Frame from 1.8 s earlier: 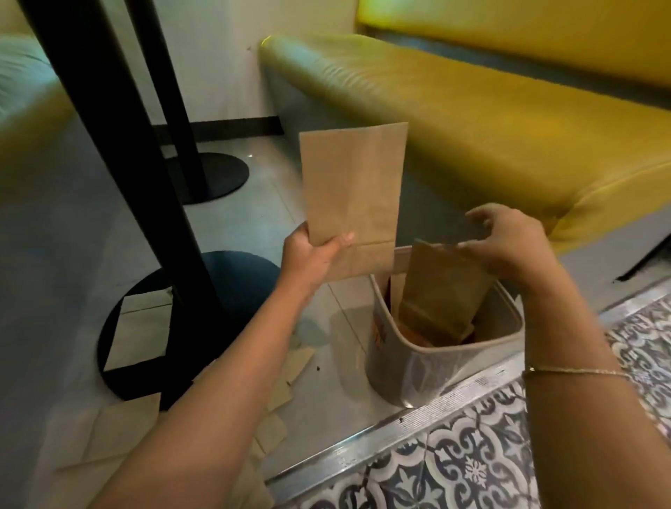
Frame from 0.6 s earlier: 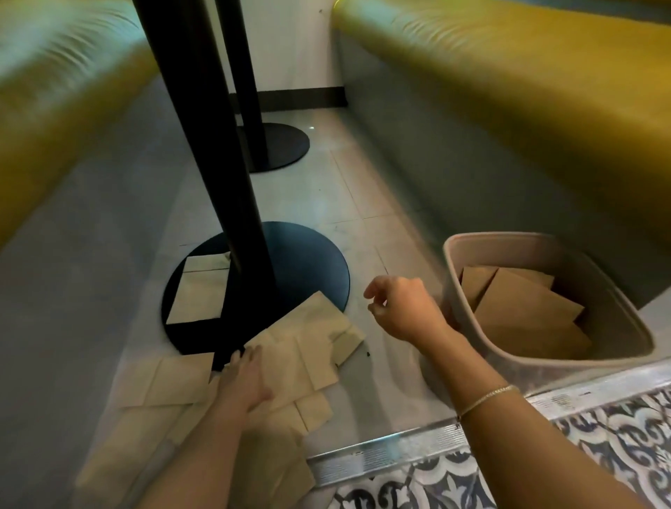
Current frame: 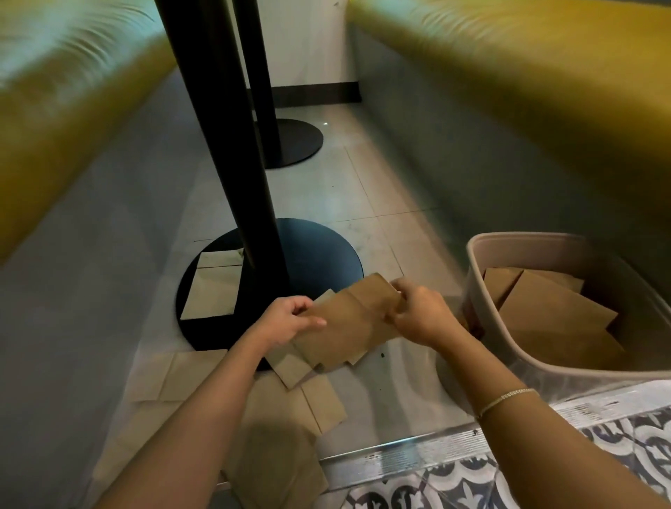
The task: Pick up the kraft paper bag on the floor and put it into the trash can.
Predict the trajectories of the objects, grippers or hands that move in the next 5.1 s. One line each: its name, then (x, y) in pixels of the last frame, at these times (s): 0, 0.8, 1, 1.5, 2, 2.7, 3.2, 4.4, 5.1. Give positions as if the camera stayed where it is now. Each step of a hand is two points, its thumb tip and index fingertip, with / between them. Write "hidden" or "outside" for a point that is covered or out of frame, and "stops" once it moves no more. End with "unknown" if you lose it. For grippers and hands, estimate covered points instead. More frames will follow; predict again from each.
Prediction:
kraft paper bag: (351, 320) (413, 238) (545, 170) (570, 329) (570, 329) hidden hidden hidden hidden
kraft paper bag: (294, 360) (325, 318) (324, 283) (488, 153) (654, 220) (529, 312) (529, 312) (529, 312) hidden
kraft paper bag: (312, 406) (312, 406) (312, 406) (312, 406) (312, 406) (335, 422) (341, 422) (383, 288) (550, 314)
kraft paper bag: (374, 341) (374, 341) (374, 341) (374, 341) (374, 341) (374, 341) (374, 341) (349, 347) (590, 222)
left hand: (327, 322)/(325, 317) (289, 335)/(290, 340) (304, 270)/(301, 269) (434, 153)/(424, 126) (472, 239)/(463, 220) (329, 434)/(319, 391) (342, 403)/(339, 395) (351, 381)/(349, 380) (534, 202)/(527, 206)
right hand: (385, 312)/(382, 287) (459, 221)/(440, 207) (622, 159)/(599, 129) (584, 202)/(644, 160) outside (382, 289)/(372, 274) (377, 354)/(372, 329) (395, 275)/(390, 251) (615, 204)/(642, 161)

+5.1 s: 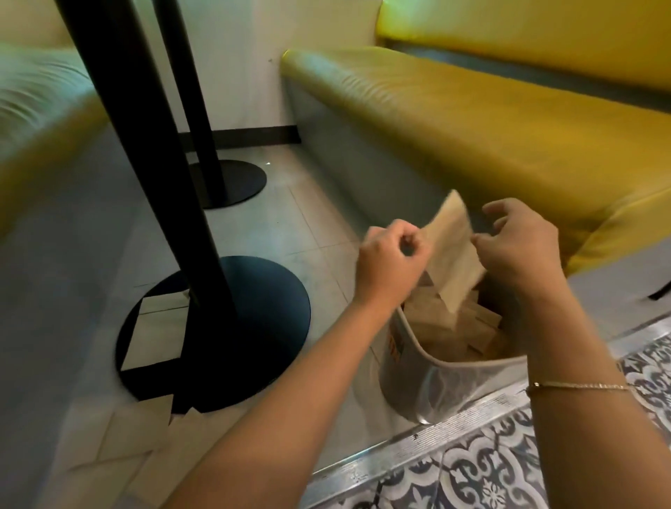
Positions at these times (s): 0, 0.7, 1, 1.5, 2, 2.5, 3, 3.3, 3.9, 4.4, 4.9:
kraft paper bag: (453, 250) (423, 310) (423, 310) (423, 310) (423, 310) (423, 310) (423, 310) (423, 310) hidden hidden hidden
kraft paper bag: (157, 331) (157, 331) (157, 331) (157, 331) (177, 343) (239, 342) (236, 332) (267, 291) (472, 288) (463, 327) (463, 327)
kraft paper bag: (124, 431) (124, 431) (124, 431) (124, 431) (124, 431) (117, 429) (113, 434) (121, 436) (341, 226) (425, 308) (425, 308)
kraft paper bag: (183, 451) (183, 451) (183, 451) (183, 451) (183, 451) (183, 451) (183, 451) (183, 451) (183, 451) (183, 451) (180, 469)
left hand: (419, 236)/(416, 239) (202, 367)/(194, 359) (159, 384)/(156, 369) (192, 367)/(185, 347) (215, 351)/(218, 339) (169, 422)/(120, 413) (159, 440)/(146, 424) (155, 443)/(165, 429) (315, 214)/(313, 219) (427, 272)/(421, 251) (265, 467)/(246, 435)
right hand: (472, 234)/(486, 203) (277, 373)/(275, 352) (255, 399)/(242, 366) (247, 399)/(245, 372) (209, 396)/(244, 350) (269, 329)/(259, 316) (261, 316)/(250, 309) (293, 280)/(279, 275) (505, 239)/(481, 236) (425, 242)/(426, 232) (316, 378)/(313, 363)

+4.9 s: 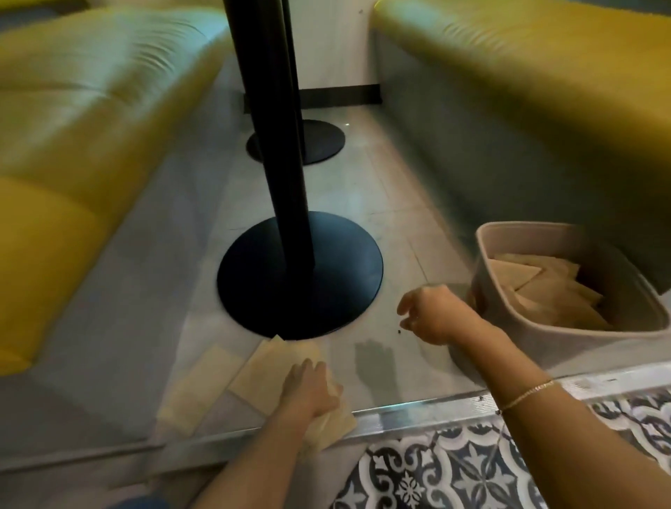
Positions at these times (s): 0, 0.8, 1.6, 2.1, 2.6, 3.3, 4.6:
kraft paper bag: (275, 376) (325, 347) (411, 260) (635, 182) (614, 259) (587, 252) hidden
kraft paper bag: hidden hidden (373, 263) (465, 150) (566, 157) (548, 161) (528, 289)
kraft paper bag: (330, 427) (330, 427) (330, 427) (330, 427) (330, 427) hidden (307, 378)
left hand: (338, 393)/(321, 365) (325, 330)/(326, 330) (405, 242)/(386, 237) (459, 117)/(447, 116) (564, 108)/(544, 106) (555, 122)/(535, 120) (358, 408)/(336, 359)
right hand: (398, 321)/(394, 309) (377, 322)/(371, 304) (402, 245)/(429, 244) outside (643, 232)/outside (582, 245)/(573, 246) (446, 236)/(441, 229)

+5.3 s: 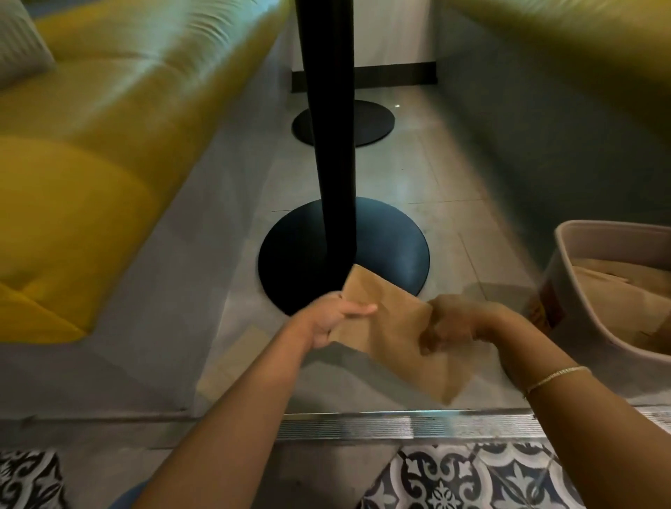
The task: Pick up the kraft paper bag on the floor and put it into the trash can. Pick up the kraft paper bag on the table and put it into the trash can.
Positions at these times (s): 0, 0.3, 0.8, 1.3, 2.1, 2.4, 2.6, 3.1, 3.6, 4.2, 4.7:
kraft paper bag: (233, 363) (233, 363) (250, 363) (264, 369) (329, 309) (459, 198) (604, 152) outside hidden hidden hidden
kraft paper bag: (404, 334) (378, 307) (409, 302) (424, 301) (420, 277) outside outside outside hidden hidden hidden
left hand: (375, 315)/(380, 311) (303, 329)/(300, 323) (250, 382)/(220, 368) (265, 396)/(231, 361) (328, 311)/(322, 297) (441, 206)/(438, 195) (569, 169)/(561, 150) (668, 251)/(660, 232) unknown
right hand: (421, 348)/(413, 327) (423, 281)/(413, 282) (437, 270)/(424, 260) (452, 271)/(437, 258) (456, 248)/(439, 233) outside outside outside unknown

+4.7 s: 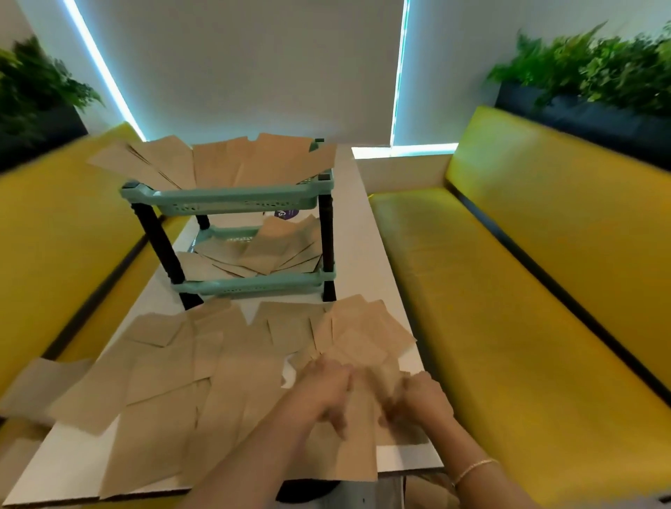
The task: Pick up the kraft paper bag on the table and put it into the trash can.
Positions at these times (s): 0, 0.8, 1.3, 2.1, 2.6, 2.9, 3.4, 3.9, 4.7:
kraft paper bag: (392, 409) (410, 405) (479, 327) (475, 504) (475, 504) (475, 504) hidden hidden hidden
kraft paper bag: (341, 436) (365, 391) (436, 294) (475, 345) (494, 408) (491, 451) (470, 501) stops
kraft paper bag: hidden hidden (400, 379) (400, 379) (400, 379) (400, 379) (400, 379) (384, 366) (483, 314)
kraft paper bag: hidden hidden (453, 401) (453, 401) (453, 401) (453, 401) (453, 401) (453, 401) (409, 379)
left hand: (348, 433)/(349, 386) (387, 365)/(377, 344) (420, 268)/(404, 262) (442, 334)/(435, 323) (478, 372)/(477, 363) (466, 370)/(454, 354) (441, 374)/(433, 362) (377, 387)/(326, 361) (391, 372)/(346, 359)
right hand: (385, 410)/(408, 390) (421, 401)/(431, 384) (493, 328)/(494, 331) (489, 459)/(476, 450) (502, 369)/(487, 362) (512, 436)/(501, 437) (488, 455)/(475, 448) (430, 359)/(420, 354) (476, 327)/(475, 318)

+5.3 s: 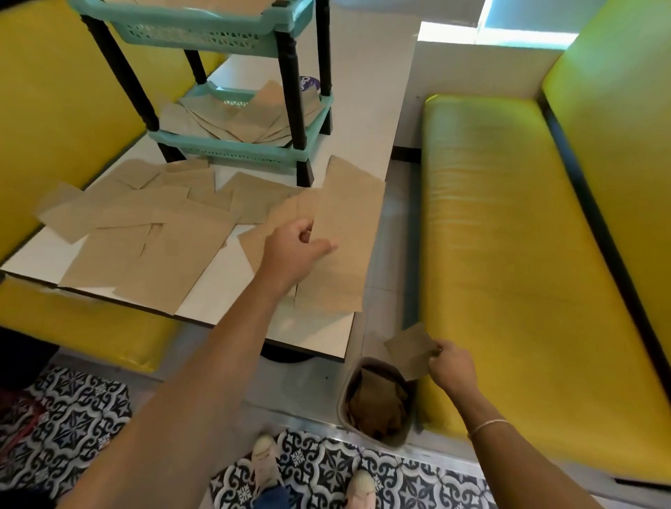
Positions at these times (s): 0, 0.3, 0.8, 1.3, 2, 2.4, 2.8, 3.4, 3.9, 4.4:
kraft paper bag: (411, 351) (393, 383) (367, 408) (367, 408) hidden hidden hidden hidden hidden hidden
kraft paper bag: (342, 236) (382, 247) (406, 300) (410, 367) (370, 390) stops
kraft paper bag: hidden (317, 240) (317, 240) (317, 240) (322, 229) (314, 232) (348, 205) (414, 214) (405, 358) (353, 422)
kraft paper bag: hidden (314, 202) (314, 202) (314, 202) (314, 202) (314, 202) (314, 202) (310, 214) (346, 201) (369, 236)
left hand: (342, 239)/(327, 233) (364, 259)/(360, 251) (392, 291)/(390, 285) (385, 283)/(381, 271) (322, 241)/(309, 227) (306, 254)/(286, 227) (320, 211)/(312, 212) (291, 219)/(271, 207) (322, 214)/(312, 198) (345, 246)/(335, 228)
right hand: (437, 360)/(429, 347) (414, 378)/(408, 364) (431, 282)/(436, 249) (432, 361)/(423, 363) (396, 299)/(392, 296) (358, 240)/(380, 225) (388, 220)/(394, 214) (448, 239)/(448, 237) (429, 364)/(423, 358) (393, 305)/(407, 281)

